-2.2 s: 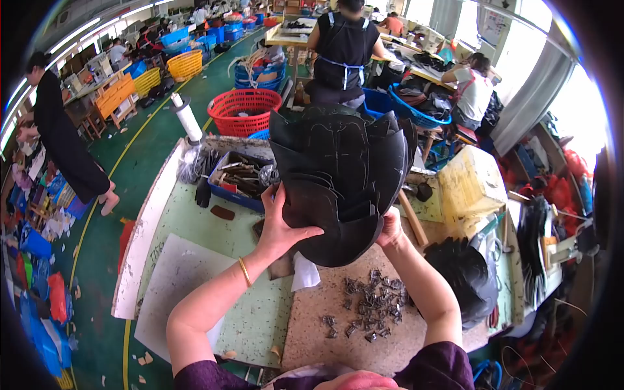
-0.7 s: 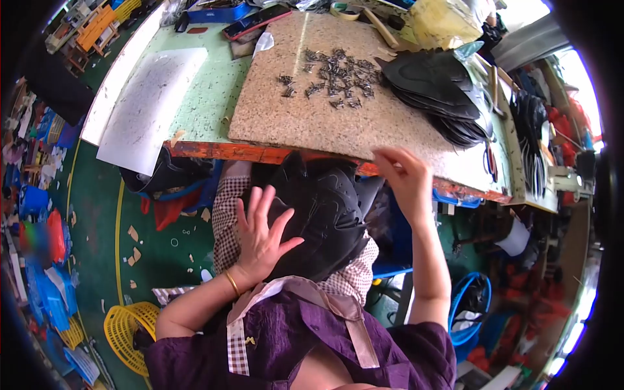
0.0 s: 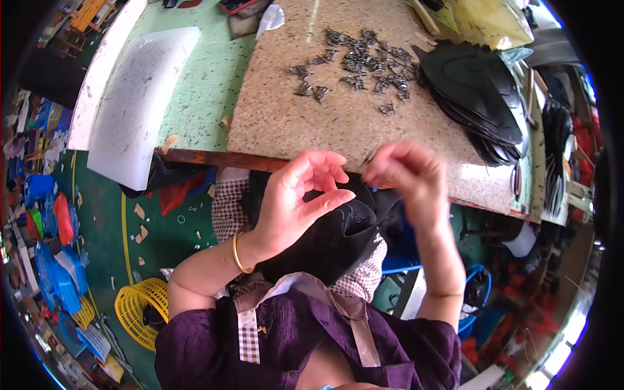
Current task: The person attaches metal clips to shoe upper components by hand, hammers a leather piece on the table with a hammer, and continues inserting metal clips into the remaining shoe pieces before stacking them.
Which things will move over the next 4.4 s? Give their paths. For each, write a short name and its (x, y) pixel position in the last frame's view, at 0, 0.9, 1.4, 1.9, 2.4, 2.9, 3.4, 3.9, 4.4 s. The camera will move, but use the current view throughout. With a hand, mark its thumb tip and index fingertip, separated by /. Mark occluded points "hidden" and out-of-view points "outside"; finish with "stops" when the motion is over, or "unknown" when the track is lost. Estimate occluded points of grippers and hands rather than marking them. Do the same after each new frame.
small metal clip: (370, 158) (357, 234) (363, 244) (363, 265) (357, 262) (334, 243) (327, 238) (331, 238) (324, 246)
left hand: (346, 191)/(342, 175) (351, 237)/(353, 230) (356, 252)/(356, 243) (357, 259)/(363, 260) (350, 258)/(347, 258) (303, 230)/(302, 203) (315, 229)/(317, 230) (321, 234)/(322, 228) (313, 243)/(319, 232)
right hand: (377, 163)/(372, 158) (361, 240)/(353, 233) (363, 250)/(361, 244) (364, 268)/(362, 266) (355, 270)/(351, 261) (339, 250)/(336, 245) (332, 244)/(329, 239) (336, 244)/(332, 239) (329, 251)/(334, 241)

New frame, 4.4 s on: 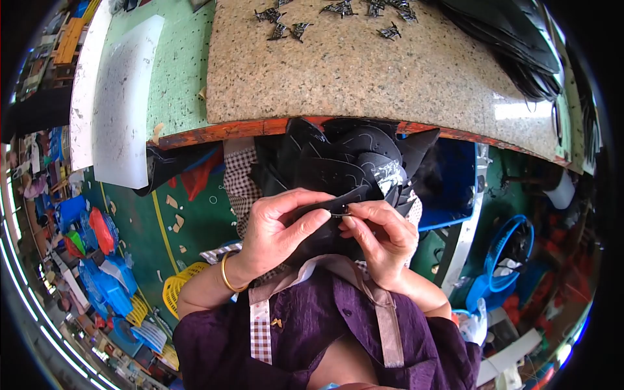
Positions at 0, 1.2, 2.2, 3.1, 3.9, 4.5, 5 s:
black leather shoe upper: (327, 232) (319, 243) (321, 241) stops
small metal clip: (339, 214) (330, 222) (325, 215) (327, 224) (317, 228) hidden hidden
left hand: (324, 213)/(330, 198) (316, 218)/(321, 203) (311, 214)/(314, 199) (321, 235)/(320, 215) (312, 220)/(316, 210) (314, 231)/(307, 217) (320, 241)/(304, 224)
right hand: (347, 219)/(351, 208) (338, 230)/(338, 222) (326, 224)/(334, 214) (327, 235)/(336, 213) (322, 235)/(325, 221) (326, 235)/(333, 221) (336, 243)/(338, 234)

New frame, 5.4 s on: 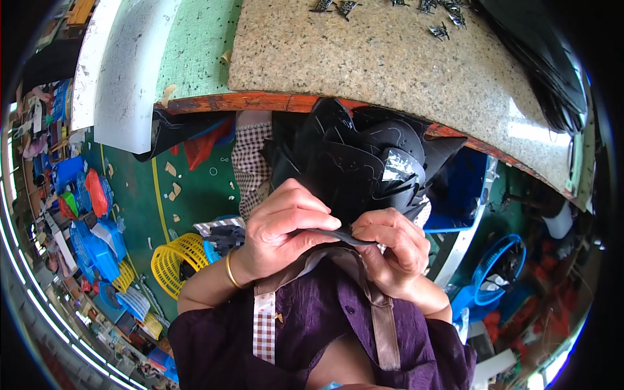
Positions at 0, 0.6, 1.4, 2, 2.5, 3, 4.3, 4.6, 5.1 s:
black leather shoe upper: (336, 239) (336, 235) (342, 229) (355, 142) (356, 140) (173, 32) (174, 42) stops
small metal clip: hidden hidden hidden (356, 89) hidden hidden outside outside hidden
small metal clip: hidden hidden hidden hidden hidden (450, 17) (357, 212) (351, 220) (331, 231)
left hand: (336, 241)/(332, 222) (340, 239)/(335, 222) (344, 235)/(350, 216) (343, 87)/(338, 41) (350, 77)/(357, 39) outside (351, 213)/(346, 209) (346, 232)/(341, 218) (322, 223)/(337, 225)
right hand: (355, 239)/(360, 232) (353, 237)/(361, 226) (358, 231)/(362, 224) (372, 88)/(391, 80) (367, 85)/(397, 82) (445, 39)/(448, 37) (357, 221)/(354, 208) (350, 230)/(353, 218) (334, 238)/(334, 229)

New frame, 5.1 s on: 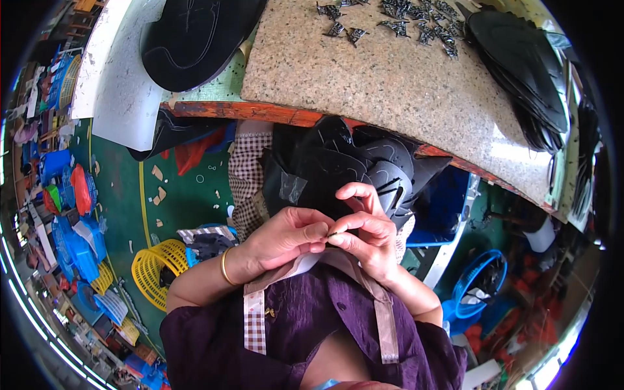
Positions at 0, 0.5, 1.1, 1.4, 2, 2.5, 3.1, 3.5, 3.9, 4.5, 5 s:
black leather shoe upper with tape patch: (317, 193) (316, 206) (310, 216) (311, 221) (309, 223) (311, 226) (314, 227) (314, 224) (317, 222) (321, 225) (330, 226)
small metal clip: (328, 236) (348, 200) (334, 209) (336, 211) (341, 214) (342, 213) (325, 213) (334, 219) (338, 215) (325, 215) (321, 212)
left hand: (319, 228)/(332, 231) (313, 184)/(307, 150) (317, 190)/(319, 188) (325, 196)/(318, 202) (326, 195)/(325, 206) (328, 201)/(323, 212) (321, 201)/(317, 201) (320, 198)/(322, 202) (328, 199)/(327, 204) (316, 219)/(315, 202) (310, 207)/(319, 198)
right hand: (331, 242)/(331, 233) (347, 207)/(345, 197) (335, 218)/(337, 209) (337, 221)/(340, 212) (341, 221)/(342, 215) (341, 219)/(342, 212) (333, 222)/(328, 213) (336, 222)/(338, 216) (343, 222)/(342, 214) (337, 225)/(344, 208) (338, 206)/(335, 200)

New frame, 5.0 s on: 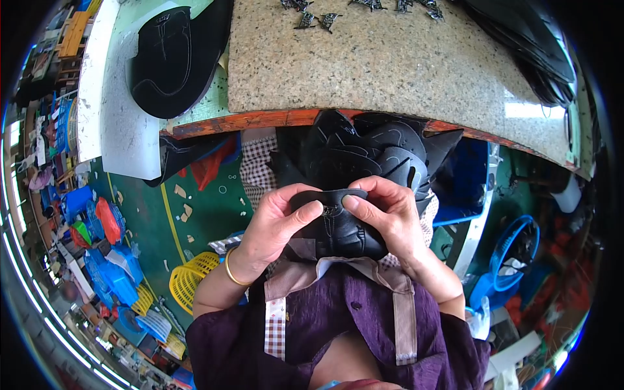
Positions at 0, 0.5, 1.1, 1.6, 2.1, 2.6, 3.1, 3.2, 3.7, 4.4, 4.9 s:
black leather shoe upper with tape patch: (336, 226) (334, 227) (339, 234) (345, 233) (344, 236) (351, 233) (356, 235) (356, 231) (353, 228) (366, 147) (357, 151)
small metal clip: (331, 210) (330, 208) (338, 210) hidden hidden hidden hidden hidden hidden (370, 102) (374, 101)
left hand: (317, 207)/(326, 196) (321, 205)/(325, 196) (333, 209)/(331, 198) (340, 228)/(331, 210) (344, 241)/(345, 224) (353, 239)/(346, 223) (353, 249)/(358, 221) (360, 240)/(359, 212) (356, 237)/(359, 217) (344, 92)/(342, 53) (350, 85)/(354, 49)
right hand: (346, 201)/(344, 195) (342, 201)/(339, 197) (346, 214)/(351, 202) (354, 231)/(361, 221) (358, 238)/(363, 234) (359, 240)/(369, 229) (364, 237)/(370, 231) (366, 234)/(372, 229) (363, 230)/(371, 223) (376, 91)/(405, 98) (375, 87)/(403, 97)

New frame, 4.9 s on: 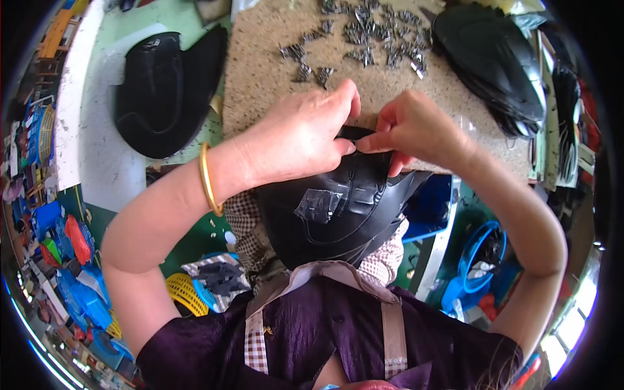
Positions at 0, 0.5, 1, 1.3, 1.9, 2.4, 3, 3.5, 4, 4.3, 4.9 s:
black leather shoe upper with tape patch: (336, 190) (161, 98) stops
black leather shoe upper: hidden (319, 262) (319, 262) (319, 262) (319, 262) (319, 262) (319, 262) (319, 262) (319, 244) (314, 252) (319, 258)
small metal clip: (355, 146) (143, 52) (146, 52) (146, 52) (146, 52) hidden hidden hidden hidden hidden hidden
small metal clip: hidden (295, 77) (344, 119) (343, 204) (355, 238) (344, 237) (333, 258) (344, 237) (335, 228) (330, 240) (338, 241)
left hand: (341, 143)/(347, 110) (109, 55)/(93, 38) (258, 177)/(248, 162) (335, 213)/(334, 203) (348, 241)/(344, 237) (337, 243)/(333, 241) (329, 250)/(339, 244) (315, 220)/(304, 186) (313, 224)/(301, 207) (317, 228)/(320, 222) (324, 236)/(324, 232)
right hand: (363, 146)/(385, 152) (312, 87)/(295, 74) (348, 125)/(348, 116) (346, 211)/(344, 202) (361, 236)/(349, 233) (342, 251)/(343, 238) (335, 268)/(332, 255) (347, 236)/(343, 233) (342, 233)/(337, 229) (338, 243)/(333, 237) (342, 247)/(339, 242)

